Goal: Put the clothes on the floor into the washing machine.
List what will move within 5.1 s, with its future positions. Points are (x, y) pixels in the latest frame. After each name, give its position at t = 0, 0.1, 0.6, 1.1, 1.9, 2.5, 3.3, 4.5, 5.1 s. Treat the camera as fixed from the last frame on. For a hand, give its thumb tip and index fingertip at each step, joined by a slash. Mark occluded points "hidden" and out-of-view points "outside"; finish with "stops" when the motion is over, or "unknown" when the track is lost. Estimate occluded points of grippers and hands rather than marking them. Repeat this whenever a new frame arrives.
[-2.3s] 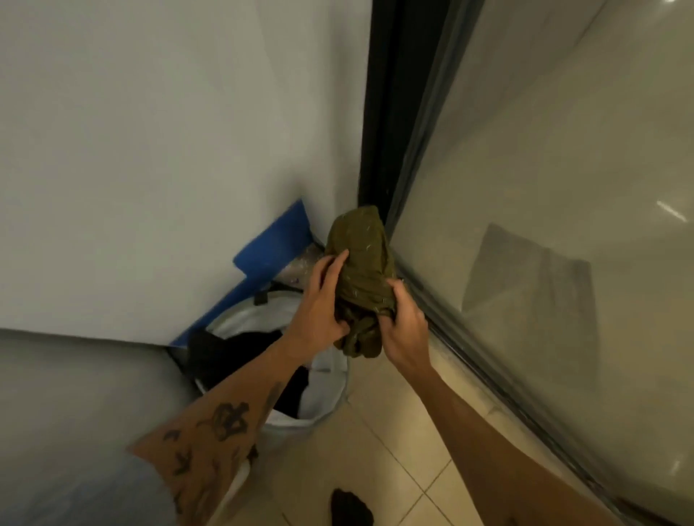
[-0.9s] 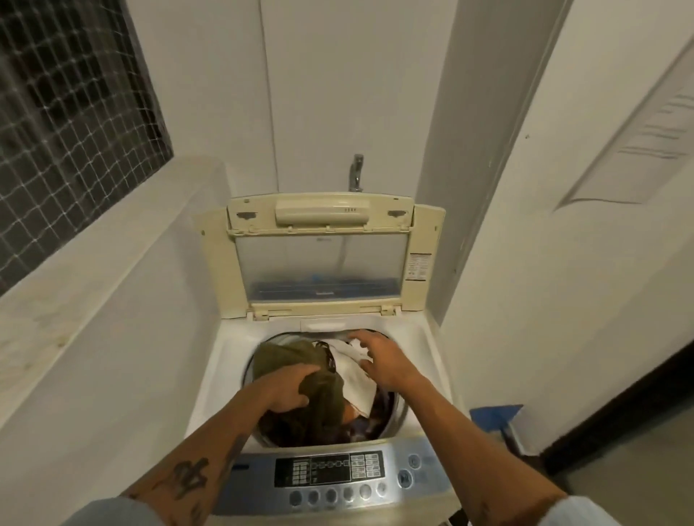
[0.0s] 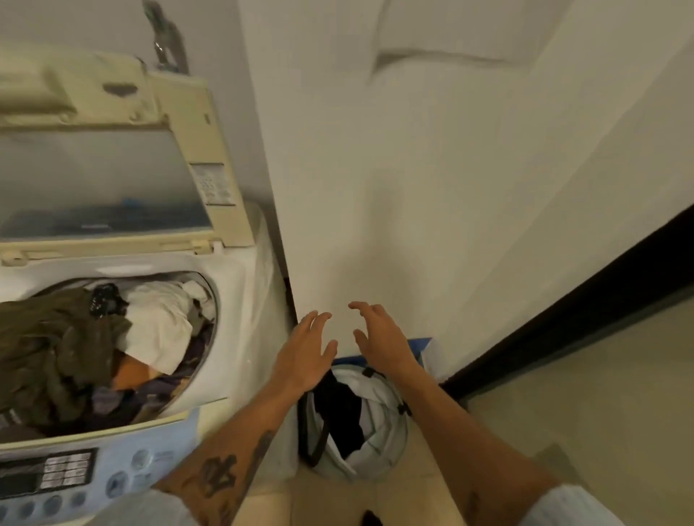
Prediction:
black garment: (339, 412) (339, 412) (339, 412) (340, 410) (357, 409) (349, 321) outside (136, 339) (143, 349)
left hand: (336, 339)/(327, 310) (346, 365)/(337, 336) (352, 415)/(347, 387) (332, 407)/(340, 387) (346, 390)/(353, 383) (314, 258)/(327, 249) unknown
right hand: (358, 328)/(351, 302) (367, 356)/(363, 331) (360, 418)/(364, 396) (333, 429)/(352, 397) (366, 408)/(364, 391) (353, 255)/(348, 259) unknown

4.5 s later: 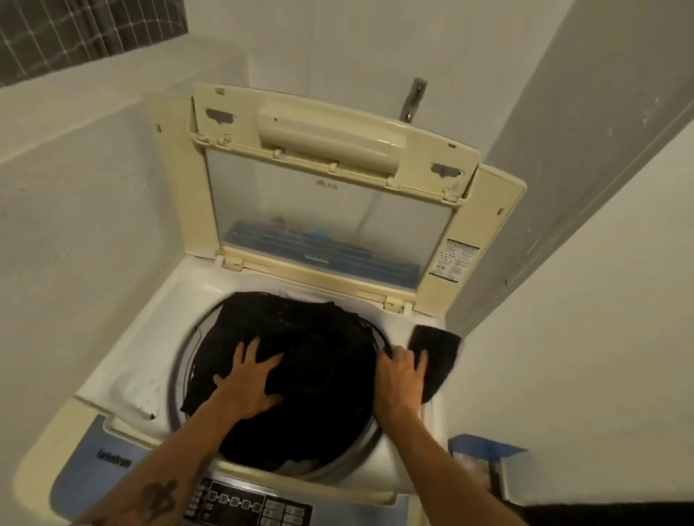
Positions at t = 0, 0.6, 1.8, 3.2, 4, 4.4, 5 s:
black garment: (307, 374) (284, 374) hidden hidden (257, 407) stops
dark gray-green garment: outside outside outside outside outside (470, 336) (234, 353)
left hand: (284, 399)/(286, 349) (268, 411)/(279, 367) outside/(552, 508) outside/(556, 495) outside (421, 237)/(429, 227) (258, 312)/(280, 271)
right hand: (384, 381)/(381, 356) (305, 417)/(307, 405) outside outside/(588, 525) unknown

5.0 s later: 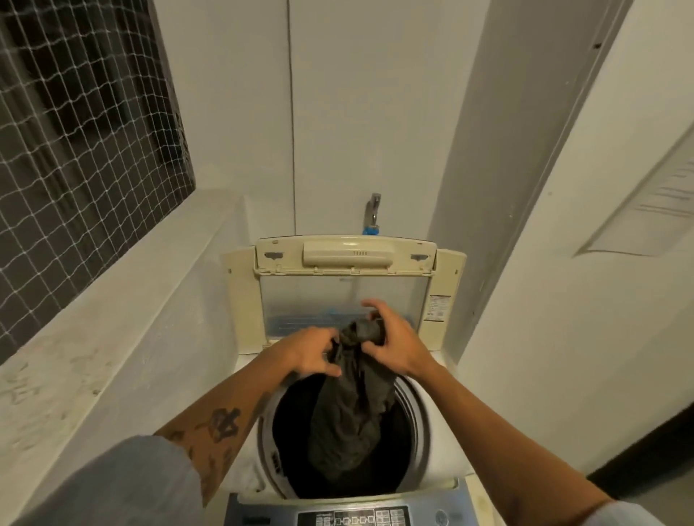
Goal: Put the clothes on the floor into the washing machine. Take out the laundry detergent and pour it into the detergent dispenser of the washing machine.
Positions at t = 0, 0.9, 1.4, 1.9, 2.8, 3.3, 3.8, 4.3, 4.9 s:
dark gray-green garment: (352, 396) (350, 402) (346, 411) (346, 408) (340, 408) stops
left hand: (341, 373)/(340, 345) (333, 445)/(349, 413) (333, 448)/(349, 431) (342, 440)/(352, 424) (334, 392)/(325, 371) (332, 383)/(321, 375) (324, 379)/(319, 379) (326, 381)/(325, 381) (320, 389)/(313, 389)
right hand: (362, 345)/(363, 303) (353, 448)/(352, 410) (353, 468)/(345, 436) (353, 469)/(347, 437) (345, 366)/(349, 372) (346, 367)/(342, 371) (345, 371)/(338, 370) (343, 386)/(338, 383) (341, 393)/(338, 391)

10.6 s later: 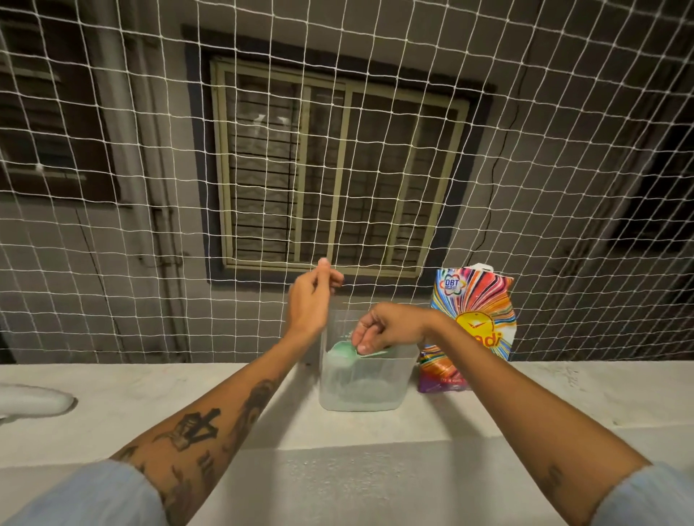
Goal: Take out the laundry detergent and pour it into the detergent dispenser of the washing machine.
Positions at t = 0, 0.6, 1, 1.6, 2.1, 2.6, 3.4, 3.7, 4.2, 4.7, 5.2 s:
small green scoop: (345, 351) (421, 311) (620, 361) outside outside outside outside outside outside outside outside
left hand: (323, 260)/(345, 279) (389, 226)/(428, 259) (572, 282)/(614, 322) outside outside outside outside outside outside outside outside
right hand: (365, 352)/(357, 345) (442, 322)/(437, 317) (641, 379)/(637, 375) outside outside outside outside outside outside outside outside

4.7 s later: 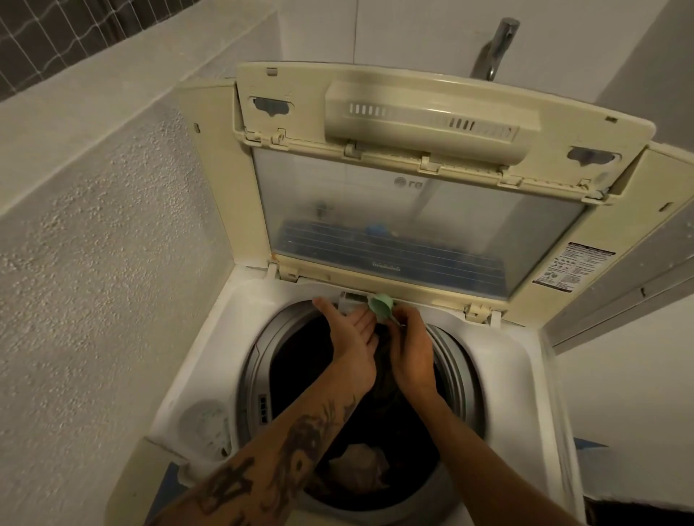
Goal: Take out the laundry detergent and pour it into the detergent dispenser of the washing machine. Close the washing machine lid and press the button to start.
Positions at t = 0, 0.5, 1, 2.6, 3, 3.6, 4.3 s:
white detergent drawer: (361, 305) (367, 303) (376, 311) stops
small green scoop: (382, 306) (395, 299) (386, 280) hidden hidden hidden hidden
left hand: (321, 296)/(370, 305) (316, 293)/(368, 300) (361, 284)/(375, 288) unknown
right hand: (391, 325)/(388, 311) (405, 318)/(406, 299) (398, 304)/(405, 289) unknown

